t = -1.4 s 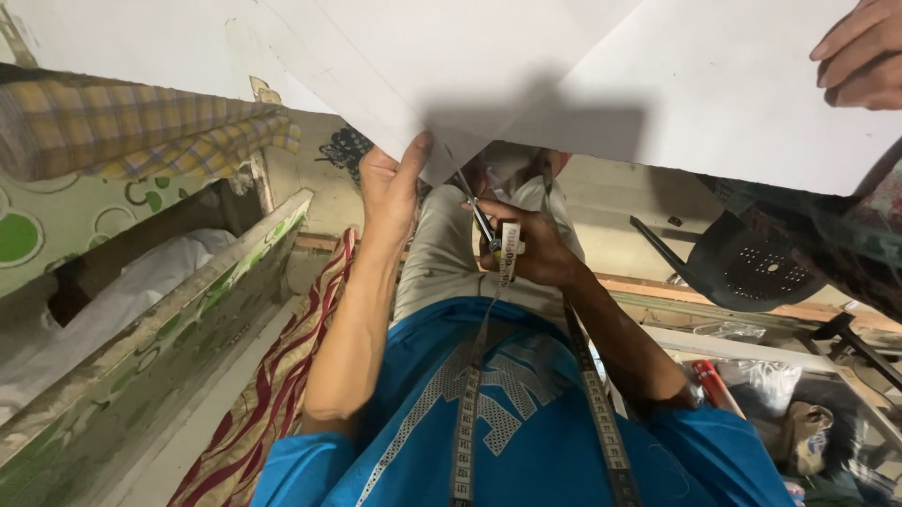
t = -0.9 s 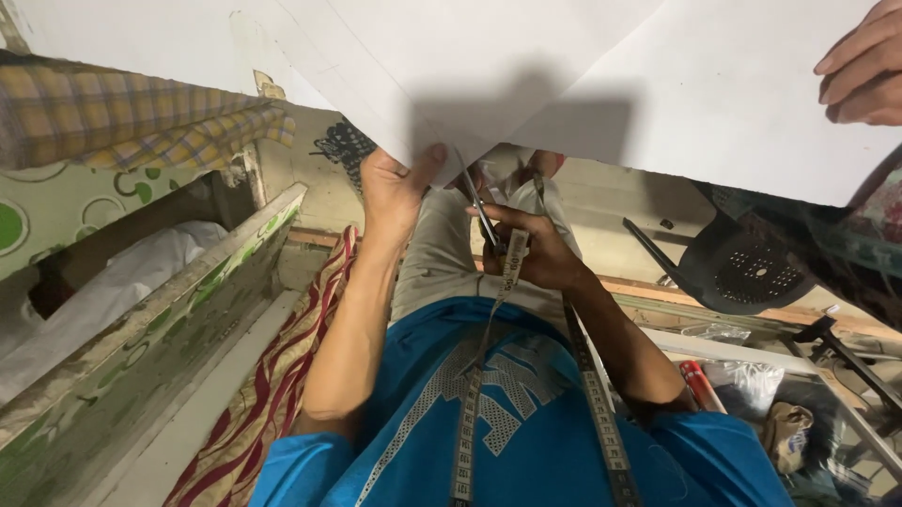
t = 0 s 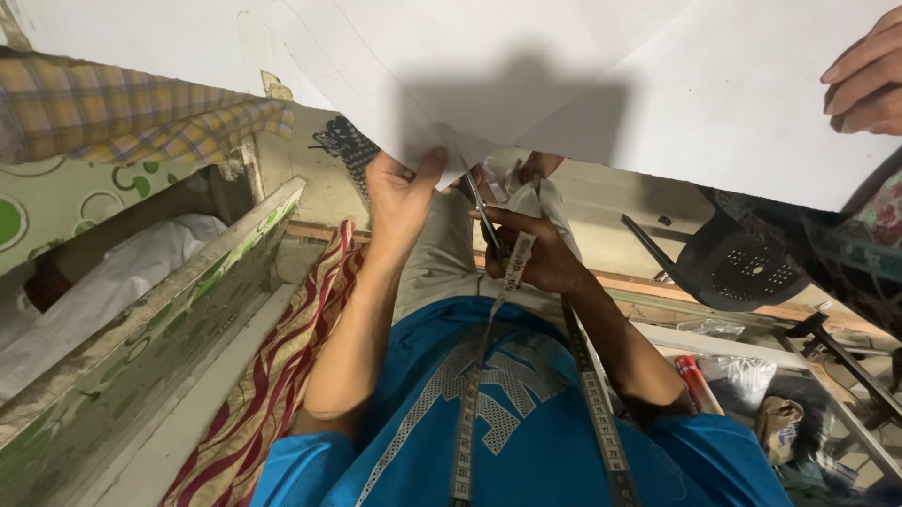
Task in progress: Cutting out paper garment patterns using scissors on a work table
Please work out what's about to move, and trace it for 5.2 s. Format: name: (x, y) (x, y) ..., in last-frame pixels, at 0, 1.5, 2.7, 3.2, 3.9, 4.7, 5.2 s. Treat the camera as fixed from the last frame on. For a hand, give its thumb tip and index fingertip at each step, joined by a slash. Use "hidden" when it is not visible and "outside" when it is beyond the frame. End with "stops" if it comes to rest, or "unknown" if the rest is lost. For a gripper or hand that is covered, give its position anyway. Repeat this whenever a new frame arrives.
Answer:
scissors with black and yellow handles: (483, 215) (485, 217) (489, 236) stops
large white pattern paper sheet: (465, 63) (463, 78) (476, 79) (472, 85) (468, 86) (470, 92) (469, 96)
left hand: (442, 154)/(438, 157) (446, 157)/(448, 162) (453, 169)/(458, 174) (455, 179)/(463, 188) (451, 180)/(457, 187) stops
right hand: (491, 275)/(482, 215) (489, 289)/(480, 219) (479, 291)/(474, 232) (480, 291)/(475, 234) (475, 294)/(470, 238) (468, 293)/(468, 237) (476, 289)/(478, 235)

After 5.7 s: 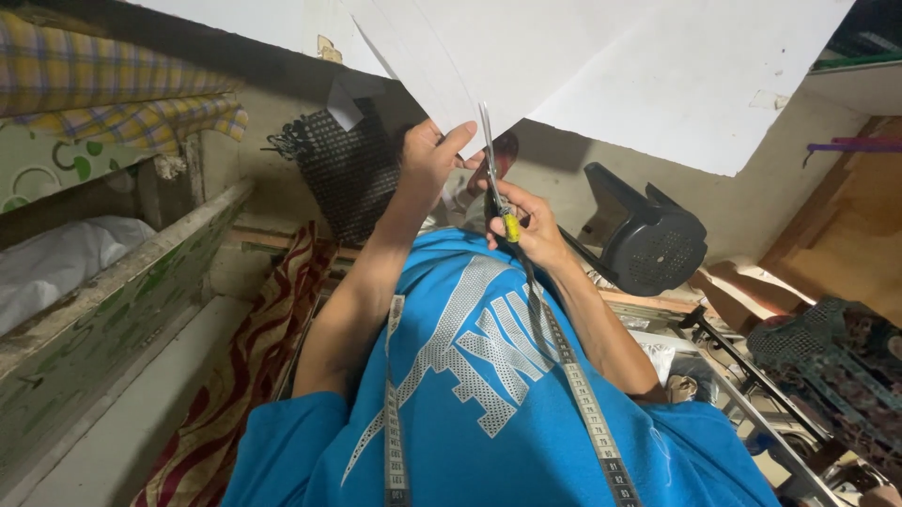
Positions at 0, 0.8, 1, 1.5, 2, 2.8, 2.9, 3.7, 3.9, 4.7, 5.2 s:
scissors with black and yellow handles: (495, 180) (494, 172) (493, 172) (489, 162) (485, 155) (476, 149) (476, 150) (468, 140) (459, 126) (453, 119) (447, 114)
large white pattern paper sheet: (500, 54) (499, 52) (496, 51) (497, 46) (499, 47) (501, 50) (498, 49) (510, 41) (512, 33) stops
left hand: (478, 120)/(477, 132) (474, 126)/(471, 141) (471, 128)/(469, 142) (468, 132)/(466, 143) (454, 114)/(453, 127) (455, 127)/(454, 141) (456, 128)/(454, 142) (419, 98)/(422, 112) (425, 101)/(425, 121) (426, 109)/(428, 128) (430, 118)/(431, 139)
right hand: (487, 222)/(481, 182) (494, 212)/(490, 176) (494, 217)/(491, 179) (493, 208)/(485, 172) (489, 196)/(479, 165) (479, 187)/(471, 159) (479, 190)/(471, 161) (472, 182)/(466, 154) (462, 167)/(459, 140) (455, 153)/(451, 134) (446, 150)/(446, 125)

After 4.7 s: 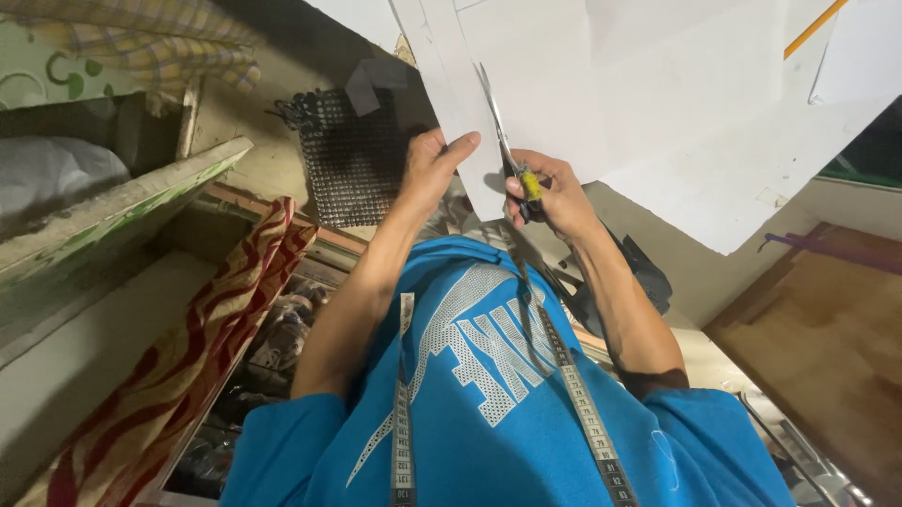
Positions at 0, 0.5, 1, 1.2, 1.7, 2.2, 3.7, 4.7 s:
scissors with black and yellow handles: (506, 148) (501, 141) (504, 147) (505, 146) (498, 138) (493, 133) (481, 128) (470, 106)
long white paper pattern strip: (454, 99) (453, 98) (456, 88) (457, 73) (449, 72) (447, 74) (435, 78) (422, 46)
left hand: (486, 133)/(480, 150) (489, 143)/(482, 161) (445, 92)/(382, 40) (459, 82)/(433, 11) (459, 107)/(429, 19) (459, 117)/(431, 31) (447, 103)/(422, 25) (427, 57)/outside
right hand: (502, 181)/(497, 160) (495, 176)/(495, 150) (500, 186)/(489, 156) (502, 186)/(490, 153) (497, 181)/(485, 146) (490, 174)/(478, 140) (479, 171)/(468, 138) (469, 151)/(461, 120)

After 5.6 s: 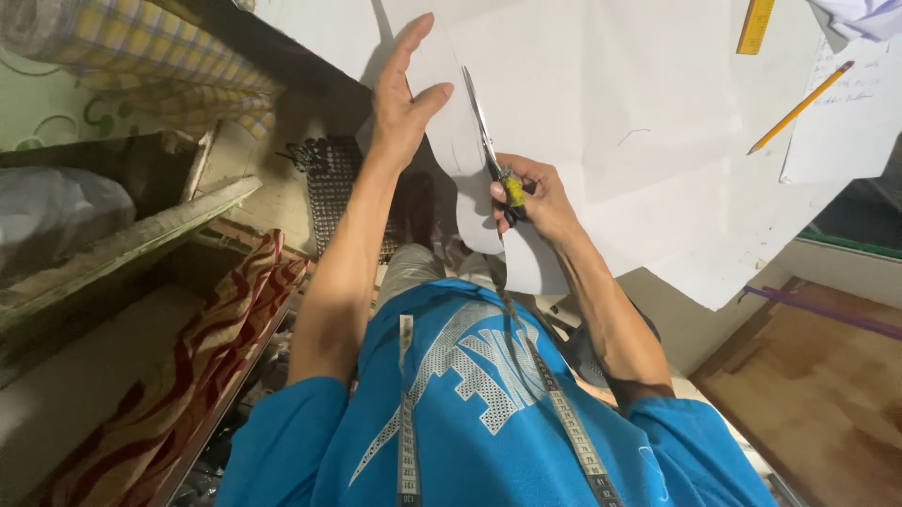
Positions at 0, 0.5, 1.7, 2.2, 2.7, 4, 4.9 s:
scissors with black and yellow handles: (489, 149) (487, 143) (481, 115) (479, 103) (474, 90) (468, 58) (463, 44)
large white pattern paper sheet: (606, 138) (604, 134) (608, 126) (610, 119) (608, 117) stops
long white paper pattern strip: (454, 124) (453, 125) (447, 107) (444, 98) (444, 99) (439, 81) (434, 77)
left hand: (449, 84)/(428, 21) (448, 86)/(426, 21) (447, 60)/outside (436, 49)/outside (439, 53)/outside (436, 27)/outside (431, 35)/outside
right hand: (487, 188)/(478, 162) (485, 183)/(477, 155) (480, 153)/(470, 126) (479, 140)/(469, 114) (479, 123)/(466, 107) (473, 90)/(457, 79) (465, 81)/(453, 65)

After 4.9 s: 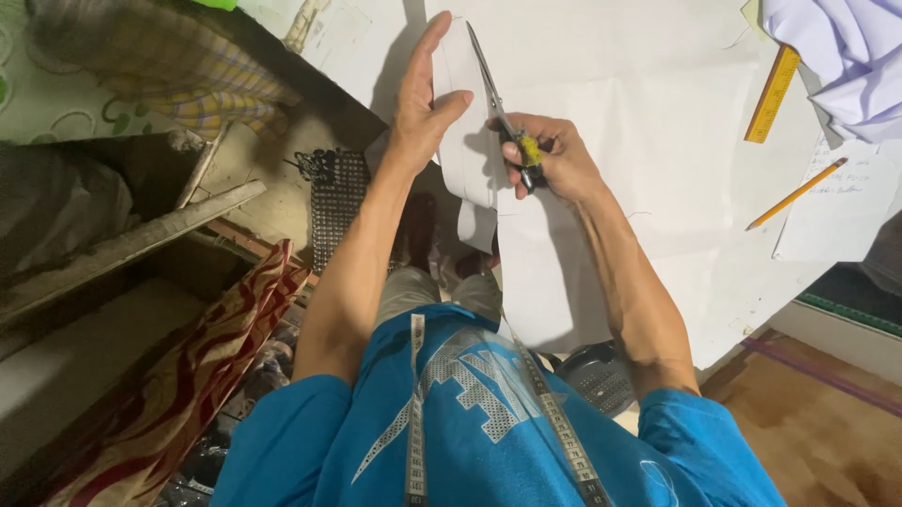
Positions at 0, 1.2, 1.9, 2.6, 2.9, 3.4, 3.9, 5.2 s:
scissors with black and yellow handles: (500, 111) (506, 36) outside (632, 25) (747, 77) (753, 231) (809, 248) (734, 300)
large white pattern paper sheet: (627, 180) (646, 198) stops
long white paper pattern strip: (467, 134) (430, 61) (396, 46) (515, 63) (589, 167) (701, 179) (738, 192) (767, 203)
left hand: (469, 95)/(442, 18) (428, 83)/(444, 9) (383, 65)/(421, 4) outside (579, 211)/(574, 202) (733, 180)/(705, 186) (748, 269)/(727, 258) (788, 258)/(781, 247)
right hand: (499, 146)/(487, 126) (523, 69)/(503, 55) (545, 30)/(519, 1) (517, 109)/(593, 59) (654, 95)/(739, 72) (660, 278)/(707, 241) (716, 279)/(772, 251) (704, 337)/(718, 299)

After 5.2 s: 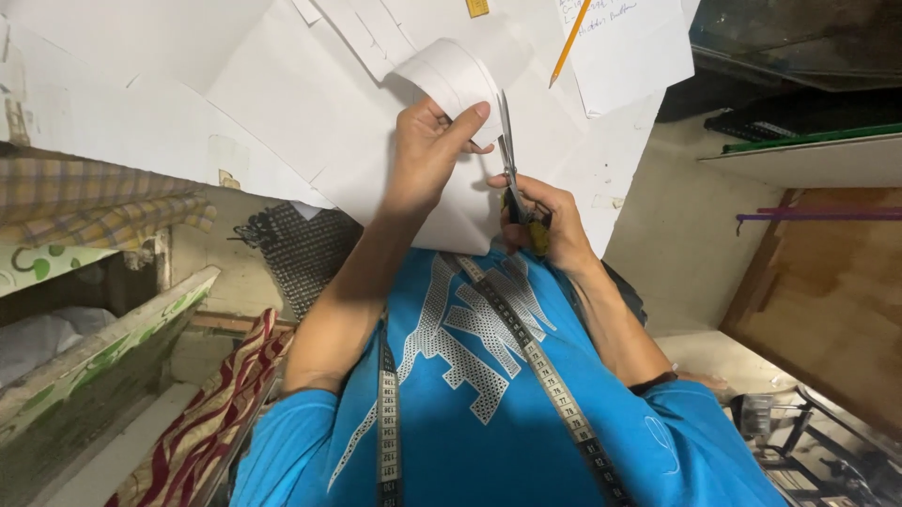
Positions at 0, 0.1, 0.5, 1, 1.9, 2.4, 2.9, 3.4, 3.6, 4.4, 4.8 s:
long white paper pattern strip: (430, 65) (430, 66) (432, 67) (434, 67) (434, 73) (433, 72) (453, 67) (461, 70) (463, 70) (459, 79) (458, 84)
left hand: (487, 107)/(491, 100) (488, 108)/(492, 102) (490, 111)/(492, 110) (493, 112)/(494, 114) (492, 120)/(492, 122) (487, 122)/(470, 91) (492, 126)/(445, 52) (499, 130)/(452, 52) (499, 132)/(453, 54) (495, 142)/(452, 66) (493, 147)/(454, 71)

